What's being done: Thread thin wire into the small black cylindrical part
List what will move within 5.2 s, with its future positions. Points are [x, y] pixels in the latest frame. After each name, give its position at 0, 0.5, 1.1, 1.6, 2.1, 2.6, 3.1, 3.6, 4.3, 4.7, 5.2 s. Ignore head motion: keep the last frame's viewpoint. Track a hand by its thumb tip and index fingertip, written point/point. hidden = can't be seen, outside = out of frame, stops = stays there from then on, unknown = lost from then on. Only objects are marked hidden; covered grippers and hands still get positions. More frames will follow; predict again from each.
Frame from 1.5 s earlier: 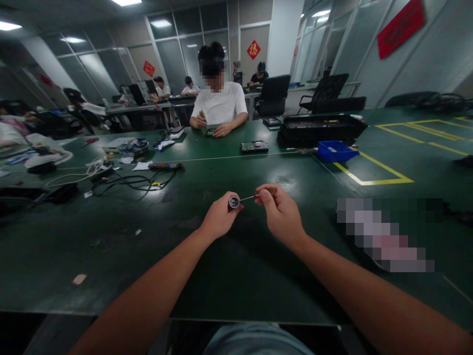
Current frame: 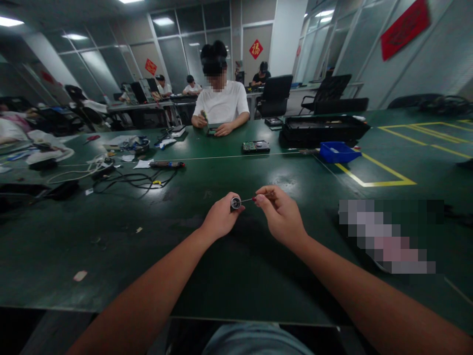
thin red-handled screwdriver: [255, 199] [263, 193] [251, 202] [257, 194] [259, 194] [257, 195] [246, 203] [254, 196] [260, 193] [263, 198] [246, 225]
small round insert: [236, 203] [237, 204] [236, 203] [234, 202] [235, 202] [235, 202] [234, 203] [233, 201] [235, 202] [234, 215] [232, 232]
right hand: [258, 196]/[256, 194] [270, 183]/[266, 187] [254, 199]/[257, 200] [264, 187]/[261, 189] [265, 186]/[262, 189] [264, 189]/[261, 190] [249, 202]/[256, 205] [258, 193]/[257, 191] [268, 185]/[263, 189] [267, 187]/[263, 194] [236, 226]/[239, 227]

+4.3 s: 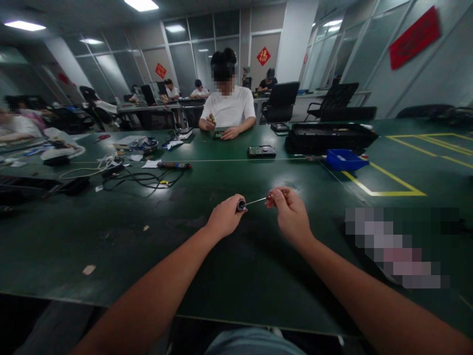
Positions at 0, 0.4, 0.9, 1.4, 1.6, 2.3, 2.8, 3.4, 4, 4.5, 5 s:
thin red-handled screwdriver: [268, 197] [270, 202] [251, 228] [252, 230] [257, 222] [263, 212] [264, 211] [268, 208] [274, 204] [265, 202] [263, 206]
small round insert: [242, 205] [240, 218] [237, 234] [241, 233] [246, 221] [247, 210] [249, 211] [245, 208] stops
left hand: [245, 210]/[246, 206] [244, 210]/[245, 206] [242, 207]/[241, 202] [243, 208]/[242, 203] [244, 209]/[243, 205] [248, 215]/[254, 210] [248, 217]/[255, 212] [250, 212]/[250, 209] stops
right hand: [275, 190]/[270, 193] [274, 191]/[270, 198] [242, 229]/[244, 230] [244, 233]/[246, 238] [247, 224]/[243, 226] [251, 212]/[249, 208] [252, 212]/[252, 209] [256, 206]/[258, 211] [284, 189]/[272, 193] [270, 195]/[264, 198] [261, 199]/[264, 207]

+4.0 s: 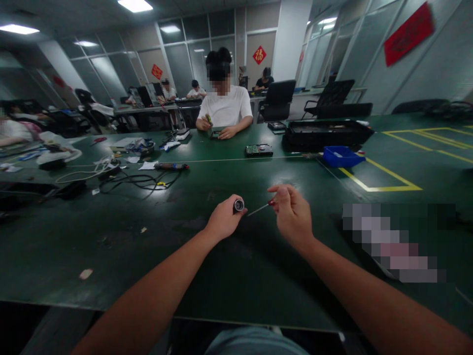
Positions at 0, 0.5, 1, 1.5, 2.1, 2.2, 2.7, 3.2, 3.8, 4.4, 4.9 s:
small black cylinder with silver rim: [238, 205] [239, 205] [239, 208] [236, 205] [236, 204] [237, 204] [237, 206] [239, 206] [245, 213] stops
thin red-handled screwdriver: [271, 202] [261, 200] [260, 205] [256, 205] [269, 194] [269, 194] [270, 201] [262, 223] [262, 211] stops
small round insert: [239, 205] [239, 204] [240, 207] [237, 205] [256, 225] [256, 225] [256, 225] [258, 230] [251, 212] stops
left hand: [244, 211]/[243, 206] [246, 210]/[245, 205] [246, 212]/[245, 207] [243, 208]/[241, 204] [243, 208]/[241, 204] [243, 208]/[242, 203] [243, 210]/[242, 206] [245, 211]/[243, 206] [250, 217]/[254, 211] stops
right hand: [280, 187]/[269, 191] [266, 193]/[260, 197] [258, 198]/[261, 205] [260, 201]/[254, 197] [277, 184]/[273, 189] [277, 185]/[272, 188] [269, 203]/[266, 203] [259, 228]/[256, 229] [251, 212]/[248, 206] [250, 213]/[252, 209] [250, 213]/[250, 214]

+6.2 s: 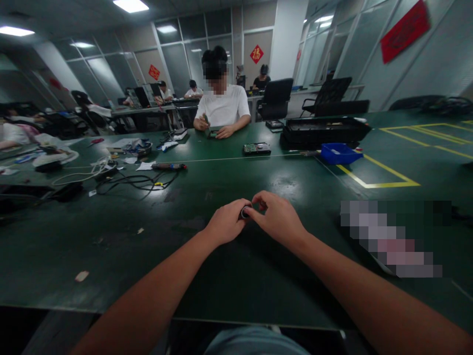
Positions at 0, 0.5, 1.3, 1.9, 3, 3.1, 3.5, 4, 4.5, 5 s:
small black cylinder with silver rim: [245, 212] [234, 203] [235, 204] [235, 203] [237, 206] stops
thin red-handled screwdriver: [261, 207] [270, 196] [262, 202] [261, 199] [261, 195] [264, 193] [262, 195] [261, 203] [257, 197] [264, 194]
small round insert: [245, 211] [234, 202] [235, 202] [236, 203] stops
left hand: [248, 216]/[253, 211] [243, 206]/[240, 202] [243, 207]/[241, 203] [244, 207]/[242, 203] stops
right hand: [249, 208]/[253, 205] [260, 193]/[258, 198] [254, 197]/[265, 209] [261, 188]/[271, 205] [266, 189]/[263, 190] [272, 183]/[267, 189] [268, 188]/[265, 190] [251, 202]/[265, 209] [262, 194]/[259, 191] [271, 184]/[266, 189]

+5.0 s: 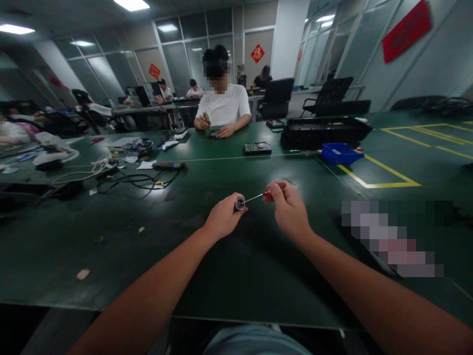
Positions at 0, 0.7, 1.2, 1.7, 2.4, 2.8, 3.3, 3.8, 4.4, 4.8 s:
small black cylinder with silver rim: [239, 205] [237, 204] [238, 204] [237, 203] [237, 204] [237, 203] [236, 202] [231, 198] [232, 200] [234, 202]
thin red-handled screwdriver: [265, 193] [254, 201] [263, 194] [261, 195] [256, 200] [260, 193] [269, 188] [254, 211] stops
small round insert: [240, 204] [237, 203] [238, 204] [238, 202] [238, 203] [237, 202] [240, 208] [242, 213] [247, 217] [247, 213]
left hand: [246, 209]/[245, 204] [246, 206]/[242, 203] [243, 207]/[243, 202] [245, 207]/[243, 203] [244, 207]/[242, 203] [244, 207]/[243, 202] [242, 207]/[240, 202] [237, 202]/[235, 199] [239, 204]/[236, 201] [239, 206]/[237, 202]
right hand: [272, 184]/[267, 189] [255, 204]/[254, 202] [270, 184]/[265, 189] [265, 189]/[262, 191] [258, 201]/[255, 197] [267, 186]/[262, 188] [277, 183]/[272, 186] [250, 212]/[248, 211] [250, 221]/[247, 218] [252, 217]/[244, 216]

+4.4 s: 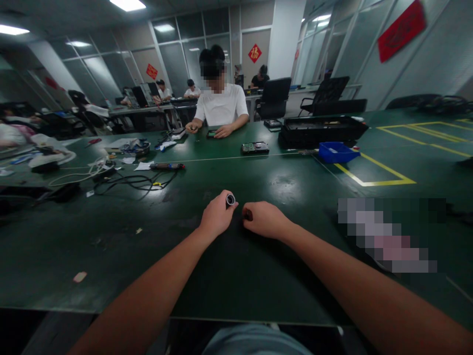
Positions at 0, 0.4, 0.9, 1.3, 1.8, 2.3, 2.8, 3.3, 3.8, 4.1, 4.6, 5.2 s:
small black cylinder with silver rim: [230, 200] [231, 202] [237, 207] [239, 207] [240, 207] [234, 202] stops
thin red-handled screwdriver: [249, 215] [252, 213] [255, 208] [255, 202] [259, 200] [259, 197] [257, 195] [259, 201] [249, 200] [246, 204] [261, 193] [256, 195]
small round insert: [245, 217] [245, 212] [239, 206] [240, 206] [241, 206] [234, 201] stops
left hand: [236, 203]/[233, 200] [237, 205]/[235, 202] [242, 210]/[245, 205] [242, 211]/[247, 205] [245, 212]/[247, 206] [243, 206]/[240, 202] stops
right hand: [247, 221]/[245, 218] [249, 216]/[242, 215] [244, 208]/[237, 206] [244, 208]/[244, 198] [247, 203]/[250, 195] [263, 189]/[259, 187] [260, 191]/[257, 188] [248, 201]/[264, 208] [251, 204]/[248, 198] [248, 207]/[246, 207] [268, 183]/[262, 188] [259, 191]/[257, 192]

